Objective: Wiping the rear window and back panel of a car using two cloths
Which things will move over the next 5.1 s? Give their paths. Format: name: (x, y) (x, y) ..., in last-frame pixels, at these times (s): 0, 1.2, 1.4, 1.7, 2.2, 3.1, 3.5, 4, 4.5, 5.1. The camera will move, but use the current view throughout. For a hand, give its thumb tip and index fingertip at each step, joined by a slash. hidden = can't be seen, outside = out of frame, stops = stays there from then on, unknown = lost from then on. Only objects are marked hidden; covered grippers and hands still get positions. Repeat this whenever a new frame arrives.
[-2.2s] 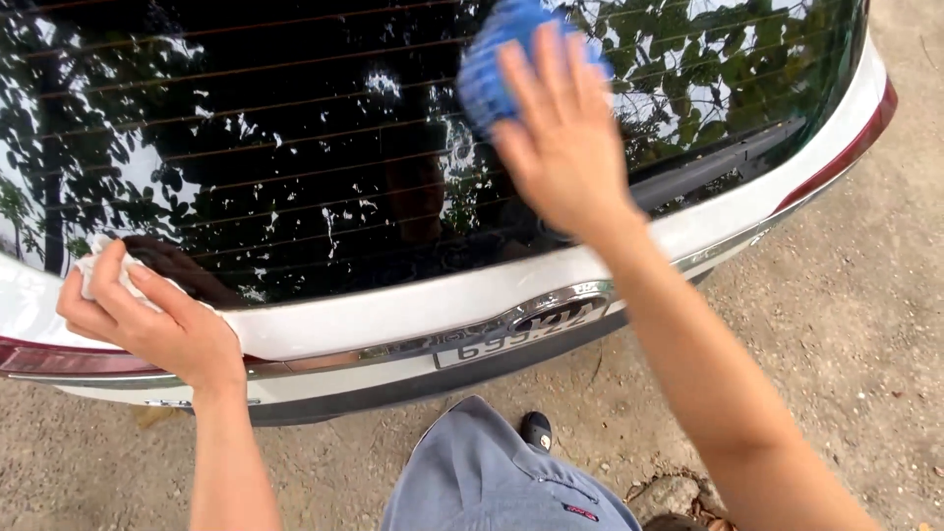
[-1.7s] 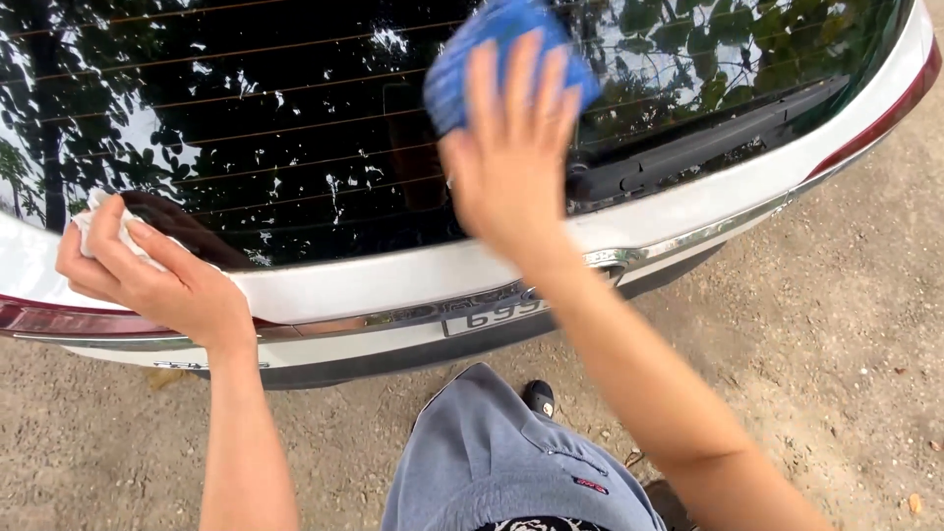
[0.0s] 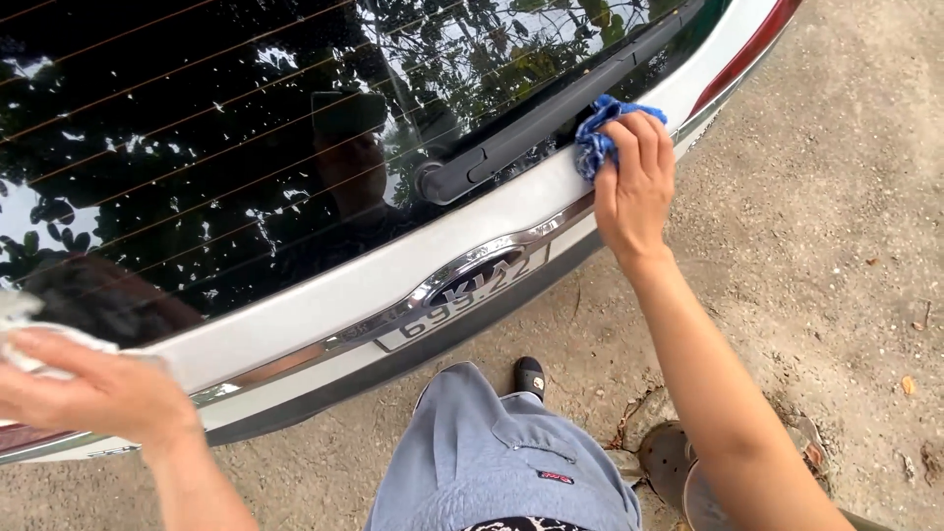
blue cloth: (608, 133) (643, 110) (613, 140) (695, 53) outside (542, 195) (532, 191) (491, 190) (332, 241) (105, 250)
white cloth: (37, 336) (317, 183) (318, 179) (317, 185) (318, 193) (243, 269) (187, 331) (185, 339) (170, 365) (152, 399)
left hand: (27, 328)/(4, 300) (344, 198)/(358, 189) (347, 195)/(355, 190) (346, 196)/(355, 191) (347, 202)/(355, 199) (256, 275)/(256, 242) (182, 326)/(160, 302) (171, 339)/(149, 315) (151, 358)/(118, 343) (97, 401)/(83, 384)
right hand: (607, 160)/(602, 134) (627, 130)/(620, 119) (601, 164)/(607, 137) (686, 77)/(711, 39) outside (543, 240)/(519, 196) (528, 241)/(497, 199) (511, 238)/(464, 210) (357, 283)/(292, 276) (147, 307)/(56, 291)

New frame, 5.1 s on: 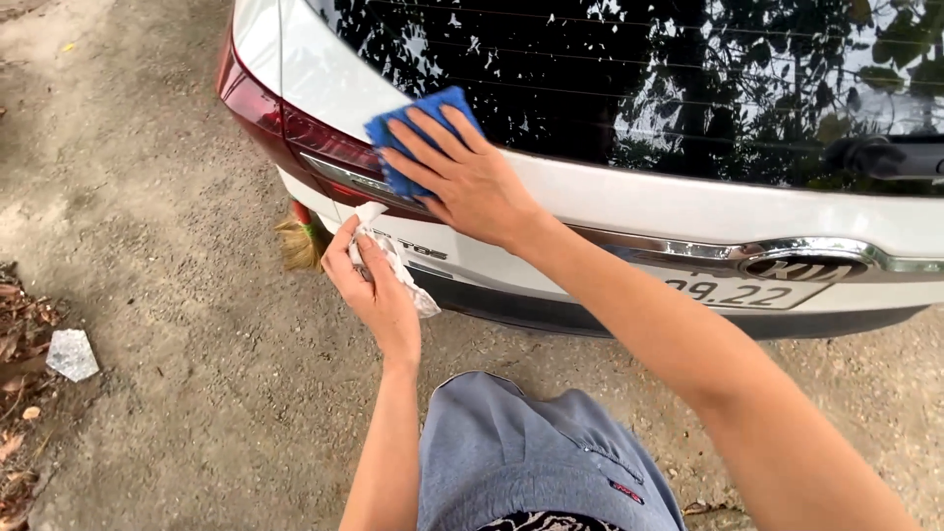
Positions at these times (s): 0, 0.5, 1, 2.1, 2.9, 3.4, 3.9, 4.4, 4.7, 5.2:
blue cloth: (422, 140) (564, 177) (425, 45) (642, 162) (533, 343) (530, 283) (469, 270) (476, 277) (480, 272) (462, 254)
white cloth: (386, 260) (337, 300) (308, 285) (403, 292) (543, 298) (556, 261) (599, 227) (562, 201) (524, 147) (554, 164)
left hand: (362, 239)/(358, 221) (312, 286)/(306, 271) (277, 272)/(275, 254) (384, 266)/(398, 275) (536, 321)/(541, 297) (516, 274)/(527, 261) (464, 263)/(467, 239) (472, 270)/(480, 251) (470, 267)/(468, 256) (449, 251)/(449, 240)
right hand: (414, 194)/(381, 150) (544, 218)/(509, 181) (397, 91)/(374, 40) (616, 196)/(636, 157) (560, 335)/(555, 323) (546, 287)/(566, 268) (560, 219)/(593, 216) (545, 206)/(561, 196) (490, 154)/(495, 134) (531, 168)/(560, 150)

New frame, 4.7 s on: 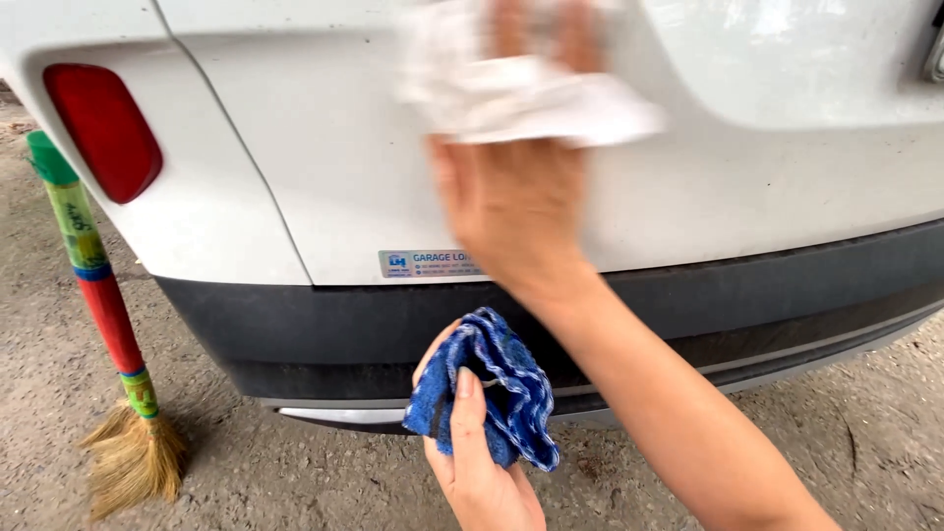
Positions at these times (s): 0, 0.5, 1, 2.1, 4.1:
blue cloth: (485, 389) (440, 358) (402, 351) (379, 328) (493, 394)
white cloth: (516, 81) (622, 38) outside outside (842, 127)
left hand: (465, 384)/(445, 370) (413, 356)/(399, 342) (370, 351)/(362, 350) (329, 330)/(332, 326) (514, 391)/(443, 379)
right hand: (444, 132)/(455, 61) (559, 87)/outside outside outside (770, 164)/(858, 82)

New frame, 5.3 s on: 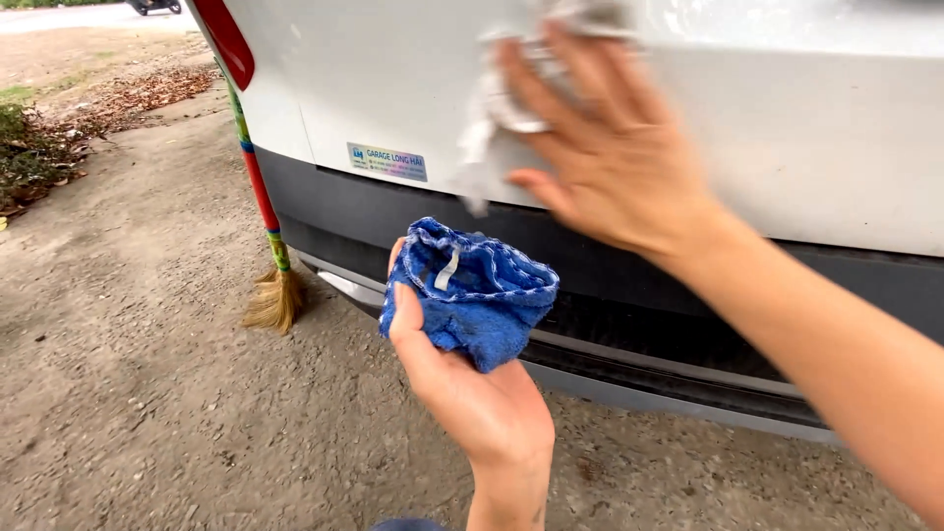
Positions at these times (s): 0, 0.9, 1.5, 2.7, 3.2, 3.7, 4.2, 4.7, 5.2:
blue cloth: (469, 295) (399, 306) (414, 308) (612, 293) (772, 226) (807, 240) (734, 234) (746, 243) (759, 240)
white cloth: (524, 89) (456, 146) (423, 174) (707, 131) outside outside outside outside outside
left hand: (397, 295)/(403, 240) (338, 321)/(351, 262) (357, 310)/(364, 270) (616, 298)/(573, 249) (832, 261)/(743, 175) (880, 276)/(777, 176) (823, 259)/(800, 183) (851, 274)/(806, 188) (847, 282)/(830, 193)

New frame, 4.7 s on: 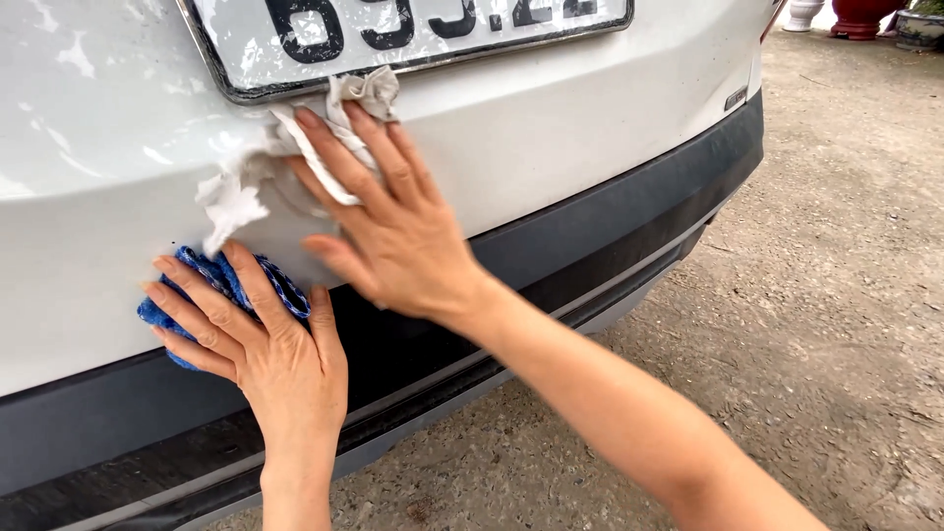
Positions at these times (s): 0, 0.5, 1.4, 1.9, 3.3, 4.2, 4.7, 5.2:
blue cloth: (218, 304) (227, 297) (206, 310) (175, 324) (169, 359) (173, 368) (188, 368) (185, 360)
white cloth: (295, 145) (599, 86) (459, 204) (600, 178) (301, 221) (525, 170) (220, 282) (591, 243)
left hand: (311, 284)/(231, 247) (319, 288)/(242, 245) (290, 292)/(220, 252) (219, 324)/(154, 290) (219, 361)/(160, 325) (233, 357)/(168, 332) (239, 355)/(177, 333) (235, 348)/(176, 327)
right hand: (300, 245)/(290, 155) (585, 107)/(609, 48) (437, 238)/(457, 182) (568, 203)/(598, 157) (267, 287)/(242, 239) (491, 194)/(512, 157) (267, 339)/(208, 318) (594, 270)/(588, 247)

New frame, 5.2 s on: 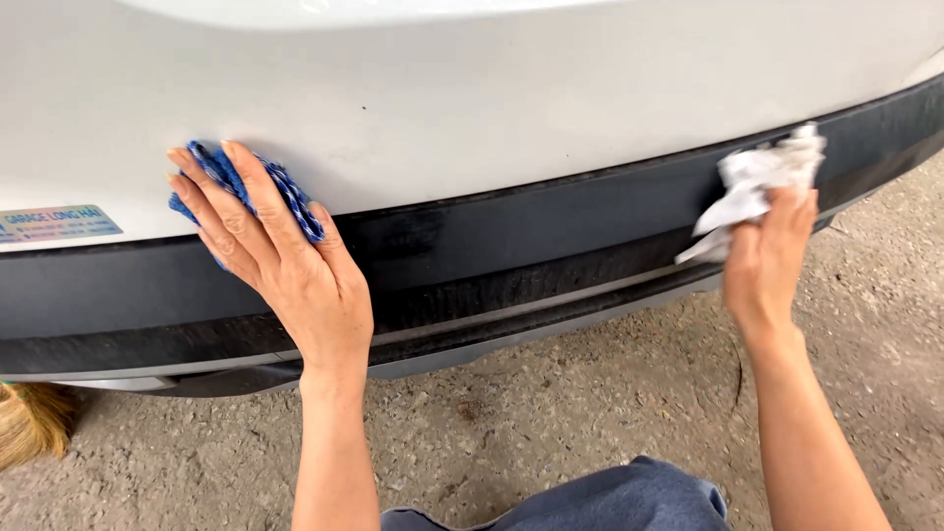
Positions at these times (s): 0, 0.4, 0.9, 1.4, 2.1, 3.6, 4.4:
blue cloth: (240, 198) (249, 204) (251, 204) (215, 201) hidden hidden hidden
white cloth: (764, 184) (596, 199) (417, 68) outside (396, 185) hidden hidden
left hand: (299, 197)/(233, 153) (303, 204)/(240, 163) (311, 215)/(251, 162) (274, 224)/(129, 197) unknown
right hand: (750, 222)/(755, 188) (579, 241)/(563, 205) (379, 150)/(366, 90) outside (487, 251)/(413, 207) unknown

